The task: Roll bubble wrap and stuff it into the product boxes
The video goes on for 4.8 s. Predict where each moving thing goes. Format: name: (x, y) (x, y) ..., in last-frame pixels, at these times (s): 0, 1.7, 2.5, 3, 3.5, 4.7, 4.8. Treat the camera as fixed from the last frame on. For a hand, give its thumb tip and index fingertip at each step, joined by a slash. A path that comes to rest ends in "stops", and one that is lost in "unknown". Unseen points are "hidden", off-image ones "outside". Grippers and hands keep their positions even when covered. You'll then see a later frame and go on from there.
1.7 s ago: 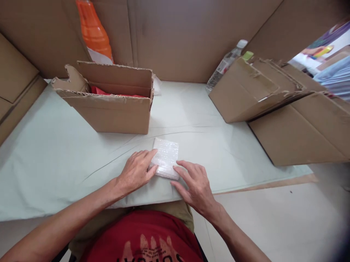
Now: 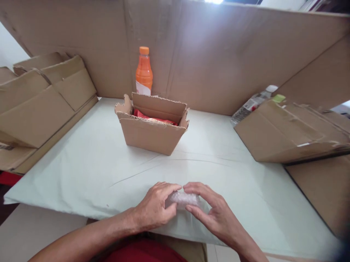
small bubble wrap roll: (182, 199) (171, 127) (162, 130) (157, 129) hidden (159, 145) (159, 145)
cardboard box with red snack bags: (153, 127) (148, 121) (145, 124) (147, 122) (153, 125) (142, 146) (124, 142)
left hand: (174, 205)/(184, 191) (133, 135)/(143, 127) (132, 137)/(141, 127) (129, 134)/(129, 114) (133, 138)/(127, 124) (124, 183)/(119, 168) (117, 186)/(106, 169)
right hand: (187, 203)/(183, 193) (166, 111)/(169, 117) (169, 128)/(170, 125) (167, 128)/(166, 129) (171, 150)/(174, 137) (164, 159)/(164, 145) (151, 151)/(154, 133)

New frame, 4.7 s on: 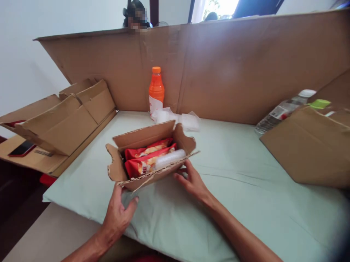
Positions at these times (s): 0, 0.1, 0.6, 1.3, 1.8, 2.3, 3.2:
cardboard box with red snack bags: (152, 159) (136, 154) (124, 132) (115, 108) stops
left hand: (135, 195)/(131, 179) (129, 197)/(120, 179) (126, 176)/(116, 156) (120, 128)/(114, 123) (121, 133)/(114, 124) (121, 136)/(117, 126) (128, 125)/(129, 117)
right hand: (175, 173)/(175, 158) (162, 164)/(165, 145) unknown

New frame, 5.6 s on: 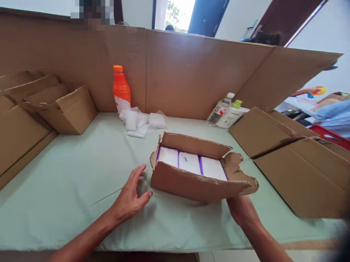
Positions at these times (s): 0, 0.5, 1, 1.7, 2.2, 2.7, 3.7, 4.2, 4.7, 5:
long bubble wrap strip: (131, 120) (131, 120) (131, 119) (124, 163) (148, 176) (146, 177) (171, 185) (146, 183) stops
left hand: (149, 191)/(147, 167) (147, 156)/(148, 141) (136, 124)/(128, 112) (111, 172)/(115, 158) (132, 187)/(135, 167) (138, 189)/(145, 159) (129, 191)/(136, 183) (143, 177)/(145, 172) (124, 176)/(124, 159) (128, 180)/(132, 177)

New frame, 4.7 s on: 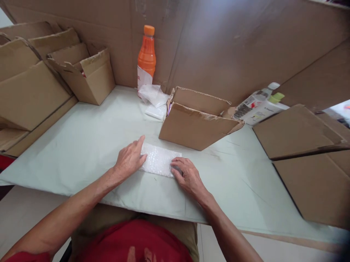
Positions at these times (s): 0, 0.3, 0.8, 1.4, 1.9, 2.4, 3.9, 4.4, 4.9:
cardboard box with purple-white packs: (197, 121) (197, 121) (197, 121) (197, 121) (197, 121) (197, 121) (116, 131) (56, 104) (58, 103)
long bubble wrap strip: (160, 161) (161, 162) (162, 162) (184, 149) (206, 110) (209, 115) (31, 84) stops
left hand: (142, 153)/(143, 137) (145, 158)/(148, 155) (139, 157)/(141, 156) (153, 145)/(158, 149) (200, 98)/(183, 110) (206, 103)/(191, 109) (93, 165)/(79, 147) (75, 143)/(52, 133) (77, 146)/(60, 135)
right hand: (173, 169)/(169, 166) (175, 168)/(171, 165) (178, 161)/(178, 149) (214, 156)/(205, 148) (229, 112)/(218, 113) unknown

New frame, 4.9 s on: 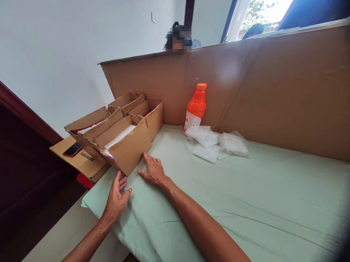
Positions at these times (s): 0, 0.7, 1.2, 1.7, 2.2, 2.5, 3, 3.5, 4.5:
left hand: (130, 186)/(120, 171) (131, 190)/(122, 174) (130, 196)/(129, 183) (158, 200)/(156, 186) (196, 230)/(194, 209) (195, 230)/(193, 210) (195, 226)/(196, 210) stops
right hand: (139, 171)/(142, 154) (136, 175)/(140, 161) (292, 225)/(290, 212) outside unknown

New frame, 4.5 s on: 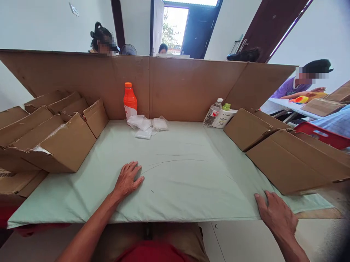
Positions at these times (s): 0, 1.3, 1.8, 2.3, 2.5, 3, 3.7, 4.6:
cardboard box with white carton: (295, 162) (295, 162) (295, 162) (231, 164) (176, 167) (170, 168) (183, 144) (178, 137)
wide bubble wrap sheet: (139, 122) (139, 122) (139, 122) (139, 122) (139, 122) (139, 122) (139, 122) (132, 133)
left hand: (140, 176)/(141, 168) (140, 178)/(141, 169) (158, 221)/(167, 205) (147, 189)/(151, 173) (142, 183)/(134, 161) (146, 181)/(143, 167) (136, 140)/(137, 134) (121, 138)/(119, 130)

